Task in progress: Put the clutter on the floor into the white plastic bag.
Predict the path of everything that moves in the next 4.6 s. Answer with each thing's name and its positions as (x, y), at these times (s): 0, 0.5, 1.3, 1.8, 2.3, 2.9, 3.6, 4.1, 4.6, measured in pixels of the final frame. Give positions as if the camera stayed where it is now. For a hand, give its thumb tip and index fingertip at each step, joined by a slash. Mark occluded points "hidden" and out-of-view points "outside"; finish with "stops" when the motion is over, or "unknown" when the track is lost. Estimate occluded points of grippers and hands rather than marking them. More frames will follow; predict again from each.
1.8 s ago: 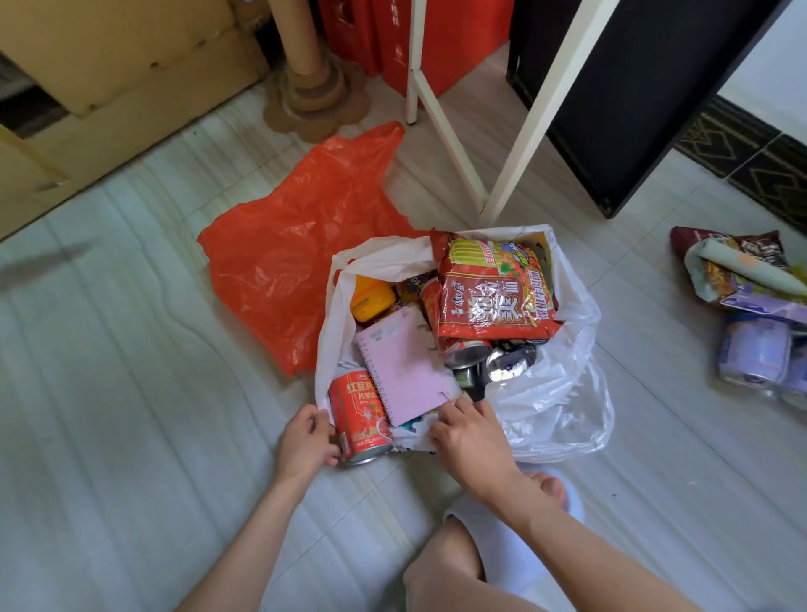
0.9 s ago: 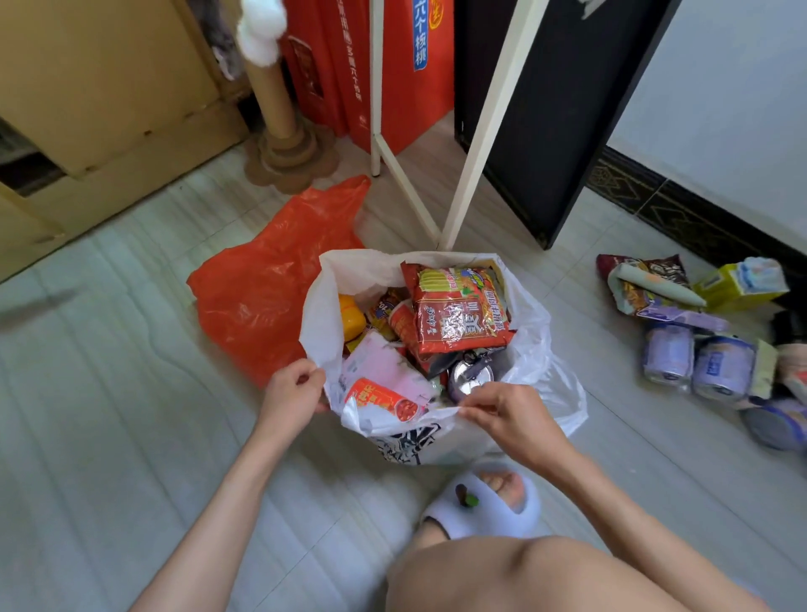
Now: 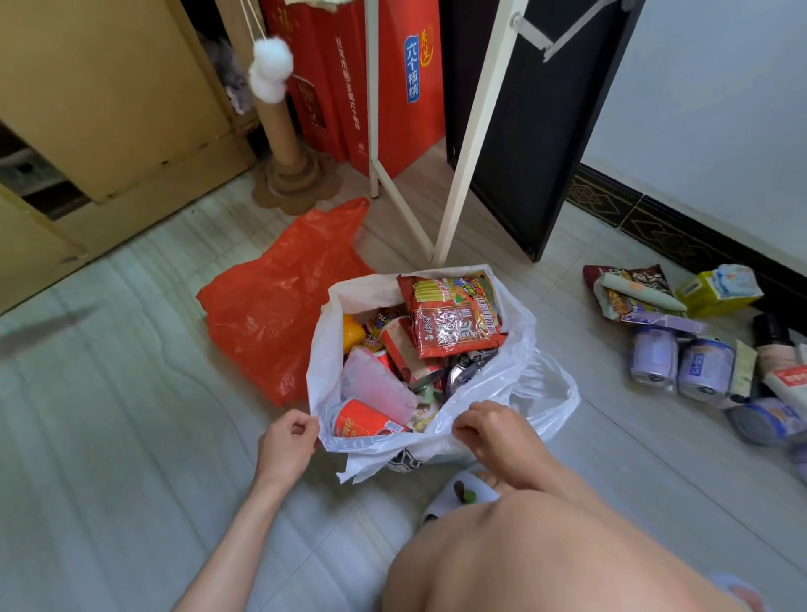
white plastic bag: (429, 375) (433, 380) (399, 343) stops
small purple box: (668, 322) (668, 322) (668, 322) (668, 322) (673, 327) (630, 302) (394, 371) (398, 355) (398, 355)
pale yellow cream tube: (743, 372) (743, 372) (743, 372) (743, 372) (747, 358) (698, 342) (455, 364) (432, 389) (432, 389)
left hand: (313, 420)/(317, 434) (317, 439)/(322, 441) (603, 372)/(618, 307) (633, 353)/(633, 318) (664, 330)/(663, 313) (628, 297)/(628, 287) (381, 345)/(379, 332) (452, 347)/(444, 306) (627, 417)/(648, 372)
right hand: (461, 424)/(454, 430) (463, 448)/(450, 441) (774, 380)/(777, 295) (795, 393)/outside (723, 368)/(740, 357) (711, 349)/(713, 335) (479, 335)/(477, 342) (535, 332)/(528, 306) (800, 454)/outside

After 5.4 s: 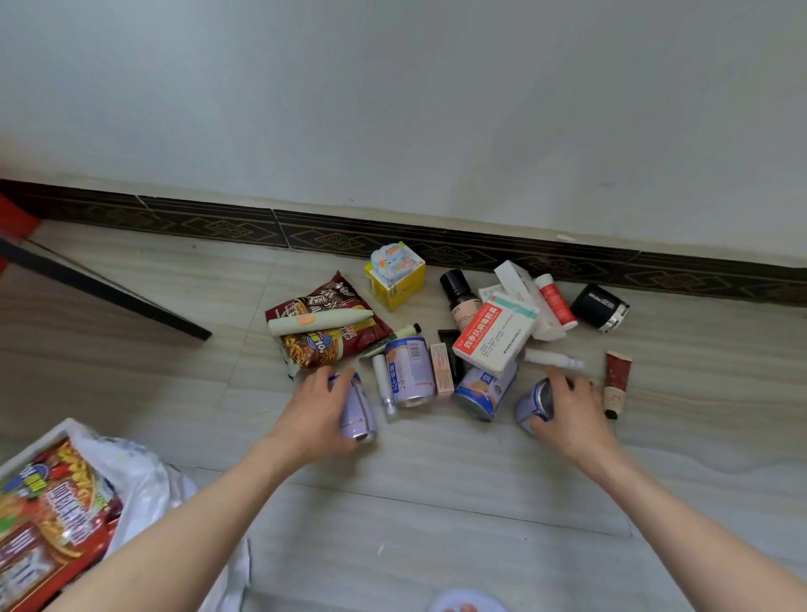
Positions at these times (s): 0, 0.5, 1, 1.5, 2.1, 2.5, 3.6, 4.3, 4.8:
lavender drink can: (353, 406) (199, 533) outside outside outside outside outside stops
lavender drink can: (540, 404) (399, 458) outside outside outside outside stops
long pale green tube: (319, 321) (319, 321) (319, 321) (319, 321) (319, 321) (319, 321) (319, 321) (326, 319) (320, 338)
left hand: (363, 435)/(352, 365) (195, 582)/(201, 473) outside outside outside outside (223, 525)/(219, 453) (305, 332)/(309, 305) (291, 365)/(300, 335)
right hand: (530, 416)/(549, 370) (365, 480)/(383, 397) outside outside outside outside (368, 409)/(361, 343) (453, 353)/(482, 295) (446, 361)/(476, 298)

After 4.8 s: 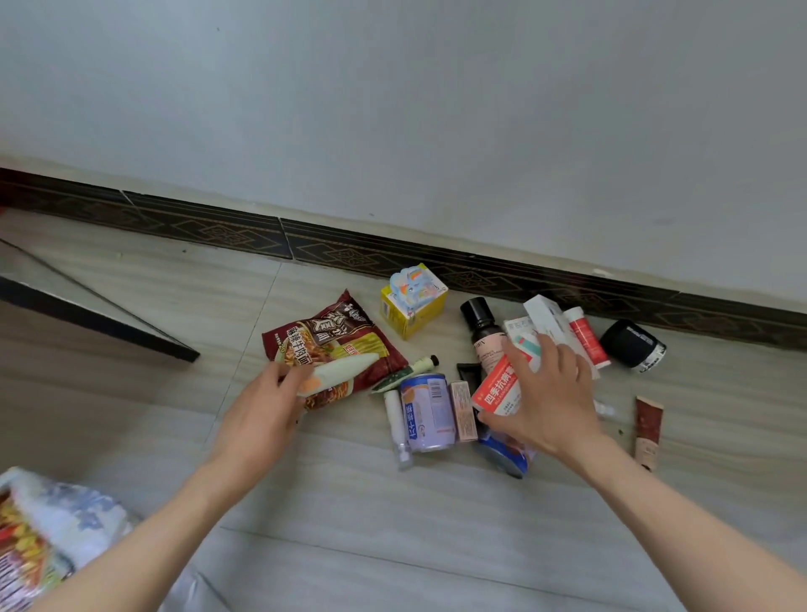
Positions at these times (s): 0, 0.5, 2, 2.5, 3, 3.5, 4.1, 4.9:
lavender drink can: (427, 413) (427, 413) (427, 413) (427, 413) (434, 411) (425, 460) outside outside
lavender drink can: (507, 450) (507, 450) (507, 450) (507, 450) (685, 549) (602, 525) outside outside
long pale green tube: (330, 374) (95, 553) outside outside outside outside outside hidden
red and white medicine box: (511, 375) (261, 500) outside stops
left hand: (295, 403)/(306, 368) outside/(33, 563) outside (398, 543)/(394, 463) (442, 450)/(431, 375) (438, 502)/(423, 411) outside outside
right hand: (474, 407)/(507, 336) outside/(229, 436) outside (601, 497)/(615, 424) (670, 557)/(705, 525) (596, 541)/(629, 489) outside/(243, 539) outside

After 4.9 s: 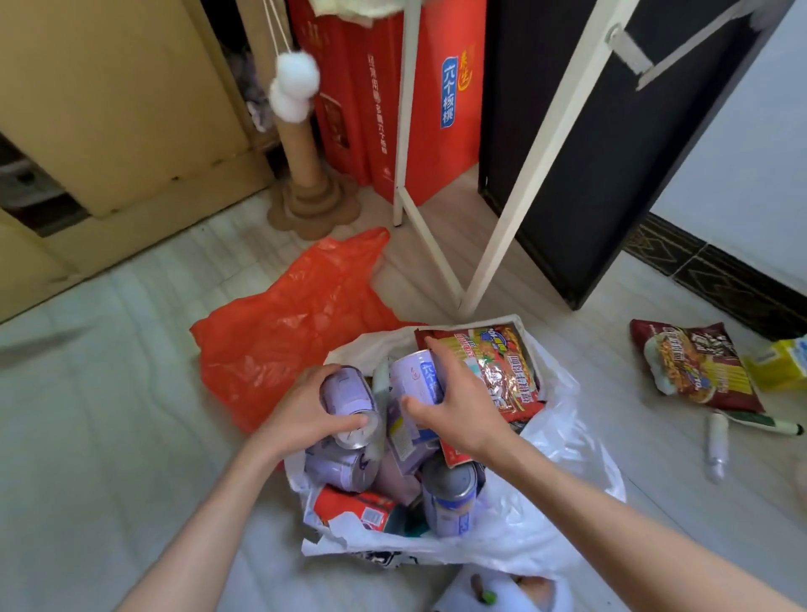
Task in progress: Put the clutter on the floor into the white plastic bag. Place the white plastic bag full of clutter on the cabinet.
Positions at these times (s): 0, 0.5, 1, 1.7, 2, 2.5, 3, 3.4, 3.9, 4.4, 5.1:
white plastic bag: (454, 454) (454, 454) (444, 445) (443, 452) (447, 451) (432, 488) (471, 566) (560, 528) (577, 413) hidden hidden
lavender drink can: (349, 404) (338, 417) (330, 424) stops
lavender drink can: (417, 391) (379, 398) (377, 398) (375, 401) (403, 430) stops
left hand: (365, 420)/(346, 366) (345, 402)/(330, 374) (296, 399)/(305, 399) (322, 422)/(322, 394) (351, 415)/(348, 423) (374, 426)/(375, 457) (322, 432)/(316, 471) (428, 387)/(433, 406) (372, 480)/(382, 518) unknown
right hand: (405, 395)/(426, 333) (368, 400)/(381, 363) (379, 451)/(374, 414) (386, 443)/(374, 414) (451, 456)/(442, 421) (572, 486)/(561, 493) (658, 475)/(644, 476) outside/(806, 382) (791, 428)/outside unknown

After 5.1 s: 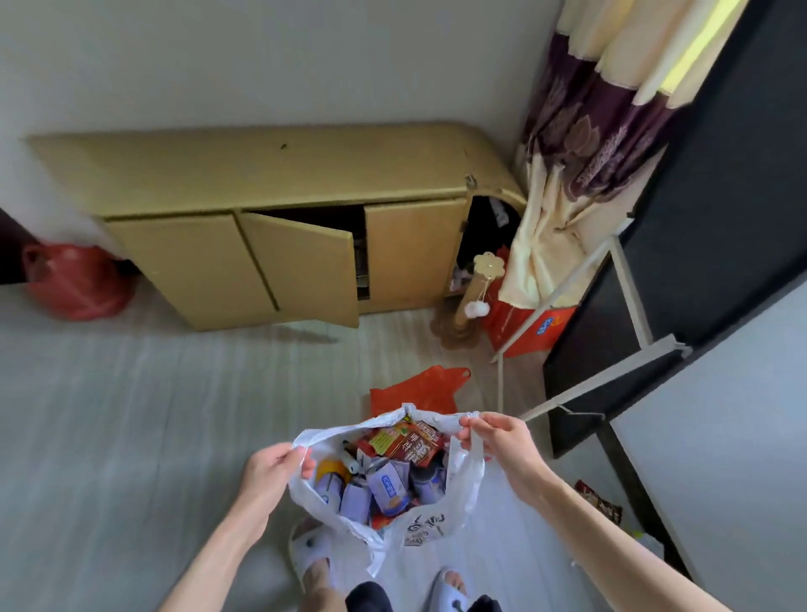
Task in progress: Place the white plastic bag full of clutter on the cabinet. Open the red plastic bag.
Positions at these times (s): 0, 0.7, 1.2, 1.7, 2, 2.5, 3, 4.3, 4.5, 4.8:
white plastic bag: (388, 480) (105, 313) outside outside outside (101, 1) (111, 24) (127, 54) (127, 54) hidden
left hand: (300, 452)/(312, 464) (26, 237)/(36, 235) outside outside outside outside outside (221, 140)/(240, 115) (234, 199)/(263, 175) (271, 278)/(308, 262)
right hand: (469, 421)/(458, 432) (192, 194)/(180, 212) outside outside outside outside outside (261, 164)/(295, 145) (262, 237)/(302, 229) (275, 355)/(320, 370)

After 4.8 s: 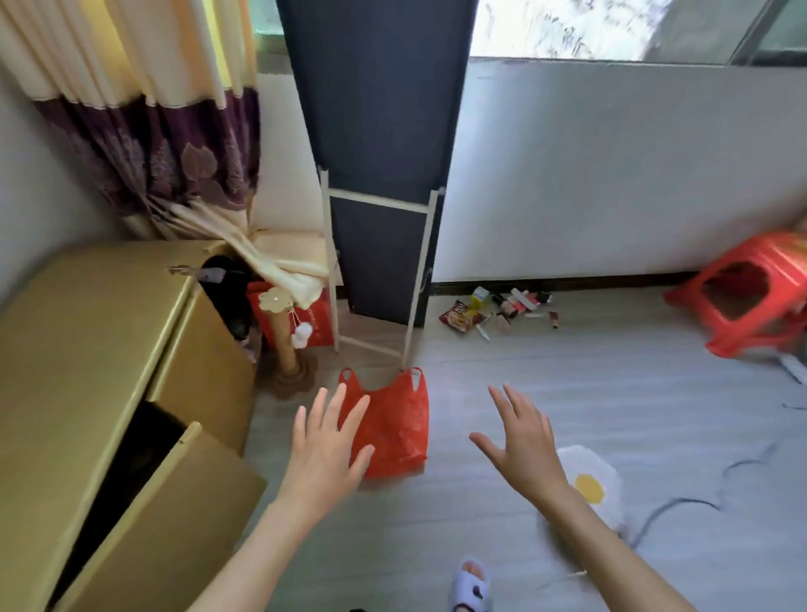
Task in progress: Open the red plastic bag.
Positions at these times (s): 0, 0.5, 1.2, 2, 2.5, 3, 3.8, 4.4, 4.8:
red plastic bag: (385, 427) (385, 427) (385, 427) (385, 427) (385, 427) (397, 418) (509, 342) (547, 319) (550, 325)
left hand: (371, 441)/(364, 390) (550, 358)/(541, 323) (524, 281)/(514, 262) (505, 325)/(488, 314) (450, 392)/(440, 380) (440, 379)/(436, 378) (509, 301)/(508, 311) (524, 308)/(527, 290) (527, 304)/(528, 292)
right hand: (471, 429)/(491, 382) (597, 354)/(614, 321) (570, 266)/(578, 246) (534, 298)/(525, 283) (489, 369)/(478, 357) (488, 371)/(479, 362) (508, 317)/(505, 315) (529, 292)/(530, 301) (539, 283)/(524, 293)

